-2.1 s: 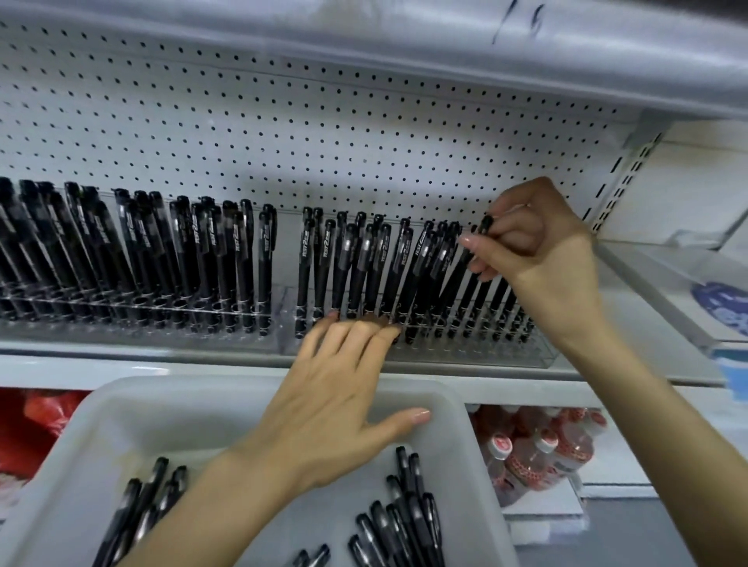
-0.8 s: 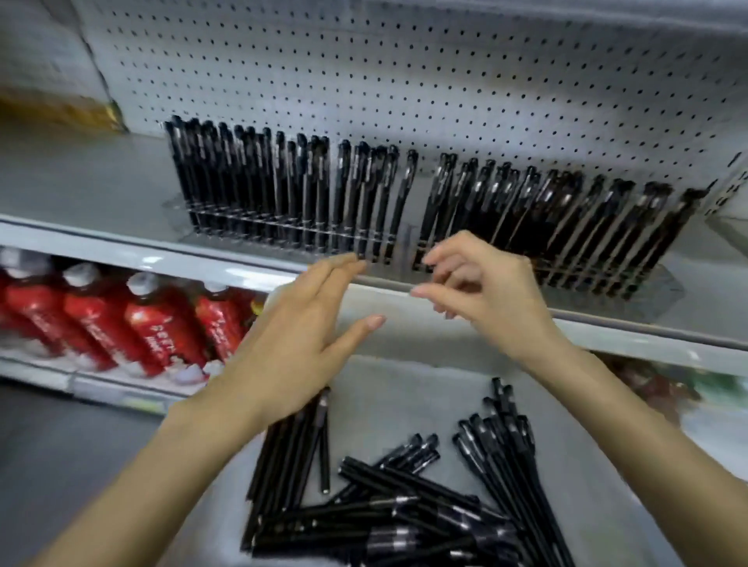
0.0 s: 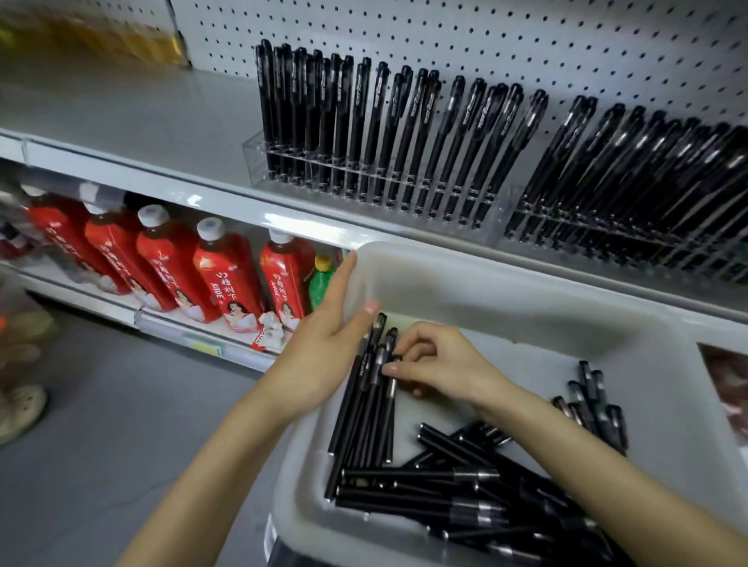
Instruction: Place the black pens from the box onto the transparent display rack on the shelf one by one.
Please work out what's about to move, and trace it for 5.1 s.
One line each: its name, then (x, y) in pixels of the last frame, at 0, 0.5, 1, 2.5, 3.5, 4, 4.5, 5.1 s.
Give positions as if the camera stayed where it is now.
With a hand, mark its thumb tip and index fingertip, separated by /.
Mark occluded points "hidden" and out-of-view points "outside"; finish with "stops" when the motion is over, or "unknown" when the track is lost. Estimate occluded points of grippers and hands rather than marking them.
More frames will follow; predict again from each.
black gel pen: (383, 409) (432, 349) (624, 256) outside hidden hidden hidden hidden
black gel pen: hidden hidden hidden hidden (375, 408) (373, 410) (381, 406) outside
left hand: (376, 295)/(357, 241) (418, 256)/(405, 226) (628, 258)/(649, 257) (695, 295)/(634, 247) (363, 302)/(352, 276) (358, 305)/(376, 299) (356, 302)/(375, 306) (657, 257)/(611, 224)
right hand: (380, 371)/(396, 357) (464, 279)/(459, 264) (669, 182)/(681, 153) outside (389, 343)/(391, 316) (368, 380)/(380, 349) (381, 372)/(375, 365) outside

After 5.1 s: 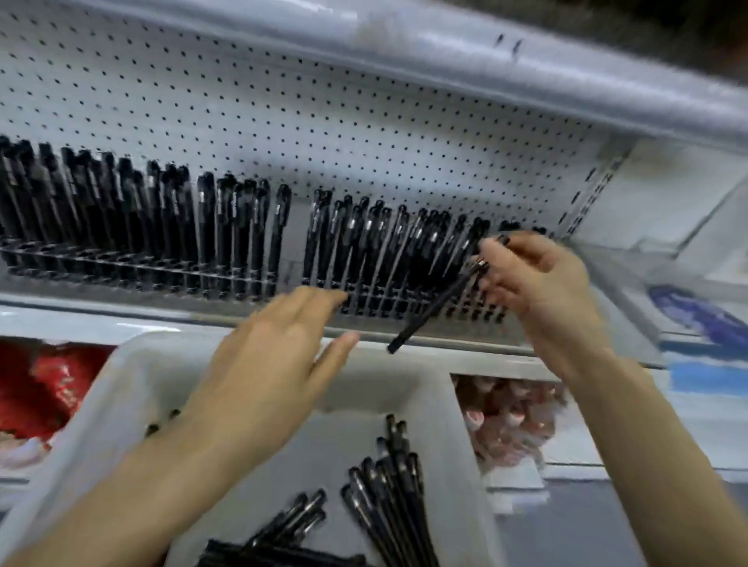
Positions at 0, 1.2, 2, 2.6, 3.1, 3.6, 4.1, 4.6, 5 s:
black gel pen: (448, 295) (480, 267) (478, 264) (478, 268) hidden hidden hidden hidden hidden
black gel pen: hidden hidden hidden hidden hidden (162, 529) (163, 553) (170, 550) (134, 549)
white plastic box: (269, 485) (269, 485) (269, 485) (269, 485) (269, 485) (269, 485) (269, 485) (307, 507) (280, 514)
left hand: (361, 328)/(346, 298) (427, 343)/(406, 300) (427, 344)/(405, 303) (430, 343)/(408, 303) (352, 367)/(343, 320) (97, 438)/(100, 410) (82, 459)/(119, 447) (80, 449)/(122, 456) (36, 468)/(57, 501)
right hand: (484, 242)/(481, 245) (475, 240)/(495, 229) (471, 245)/(484, 224) (477, 251)/(488, 227) (369, 282)/(379, 249) (152, 488)/(168, 430) (155, 514)/(180, 469) (163, 504)/(191, 465) (146, 483)/(154, 462)

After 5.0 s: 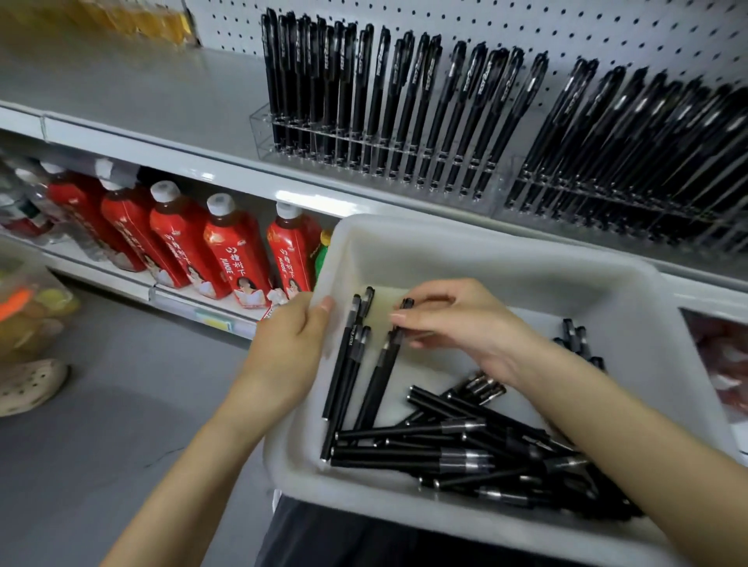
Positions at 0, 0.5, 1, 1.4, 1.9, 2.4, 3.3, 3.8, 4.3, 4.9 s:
black gel pen: (386, 365) (507, 247) outside outside outside outside hidden hidden hidden hidden
black gel pen: (370, 394) (370, 394) (370, 394) (370, 394) (370, 394) (370, 394) (370, 394) (428, 398) (657, 365) outside
white plastic box: (485, 380) (498, 311) (498, 311) (498, 311) (498, 311) (498, 311) (498, 311) (564, 424) (596, 436) (622, 387)
left hand: (323, 290)/(327, 319) (388, 185)/(381, 146) outside/(725, 207) (718, 268)/(672, 230) (714, 269)/(673, 228) (716, 268)/(672, 229) (386, 262)/(374, 207) (411, 282)/(440, 232) (466, 283)/(509, 244) outside/(736, 211)
right hand: (388, 322)/(392, 310) (536, 195)/(547, 171) outside outside outside outside (399, 320)/(402, 295) (429, 372)/(447, 344) (626, 296)/(632, 289) outside

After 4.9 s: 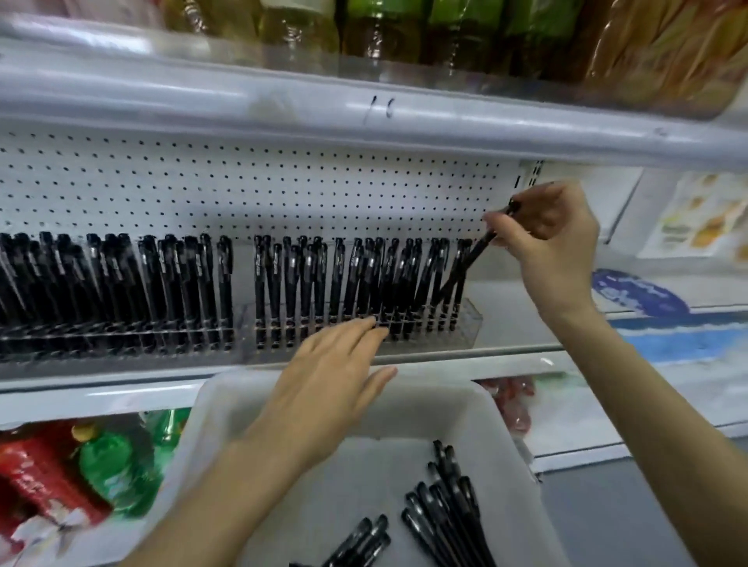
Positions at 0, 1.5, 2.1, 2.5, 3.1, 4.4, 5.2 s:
black gel pen: outside outside outside (240, 558) (482, 249) (447, 286) hidden
white plastic box: (339, 509) (339, 509) (353, 541) (352, 516) stops
left hand: (397, 364)/(390, 321) (288, 372)/(280, 318) (191, 457)/(194, 411) (191, 440)/(194, 402) (398, 365)/(409, 334) (422, 358)/(413, 308) (251, 403)/(225, 339)
right hand: (486, 211)/(523, 195) (332, 357)/(330, 359) (222, 541)/(228, 502) (226, 512)/(237, 486) (512, 212)/(529, 192) (448, 258)/(452, 240) (283, 472)/(283, 453)

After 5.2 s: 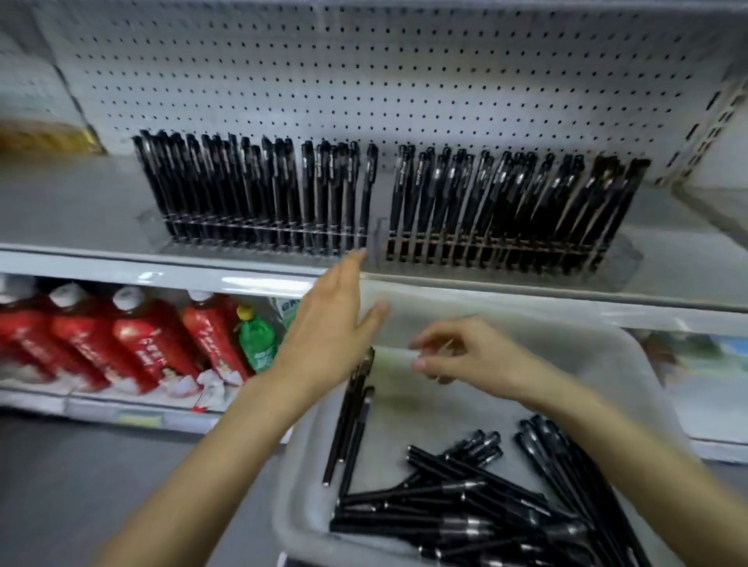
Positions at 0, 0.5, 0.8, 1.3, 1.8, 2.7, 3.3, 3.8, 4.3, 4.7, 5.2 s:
black gel pen: (355, 444) (345, 454) (345, 454) (492, 300) (681, 206) (622, 218) (628, 217) hidden hidden hidden hidden
black gel pen: hidden hidden (339, 418) (339, 418) (339, 418) (339, 418) (339, 418) (339, 418) (341, 430) (328, 470) (327, 469)
white plastic box: (479, 433) (483, 441) (484, 448) (462, 416) (462, 416) (462, 416) (462, 416) (462, 416) (473, 441) (470, 441) (475, 446)
left hand: (389, 301)/(369, 241) (340, 334)/(327, 285) (338, 337)/(323, 291) (474, 249)/(475, 257) (645, 263)/(642, 269) (562, 284)/(535, 261) (550, 279)/(527, 256) (332, 333)/(316, 296) (320, 350)/(331, 333) stops
right hand: (411, 367)/(409, 352) (349, 426)/(362, 392) (348, 413)/(372, 392) (506, 255)/(526, 236) (695, 177)/(730, 132) (621, 200)/(652, 163) (637, 193)/(665, 158) (343, 393)/(354, 361) (333, 410)/(347, 361) (328, 444)/(340, 396) (335, 430)/(343, 388)

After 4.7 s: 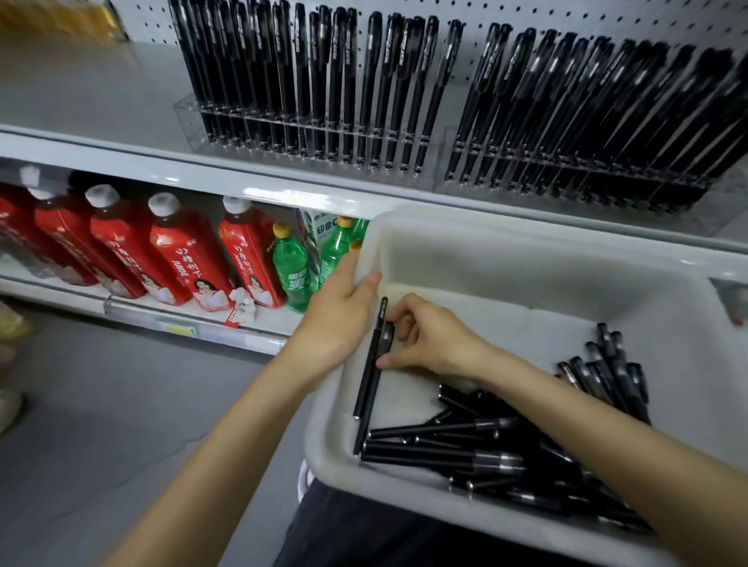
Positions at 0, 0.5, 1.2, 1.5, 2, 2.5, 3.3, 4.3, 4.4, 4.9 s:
black gel pen: (374, 386) (378, 383) outside outside outside outside outside outside outside hidden
white plastic box: (526, 374) (526, 380) (485, 329) (485, 329) (485, 329) (485, 329) (485, 329) (420, 362) (390, 361) (198, 393)
left hand: (375, 264)/(391, 250) (376, 264)/(386, 247) (665, 189)/(642, 177) (691, 217)/(677, 199) (708, 210)/(702, 175) (715, 208)/(690, 185) (718, 209)/(695, 182) (335, 274)/(313, 202) (280, 281)/(251, 204) outside
right hand: (371, 363)/(384, 319) (383, 349)/(393, 310) outside outside outside outside outside (433, 357)/(435, 331) (386, 381)/(389, 361) (152, 461)/(197, 440)

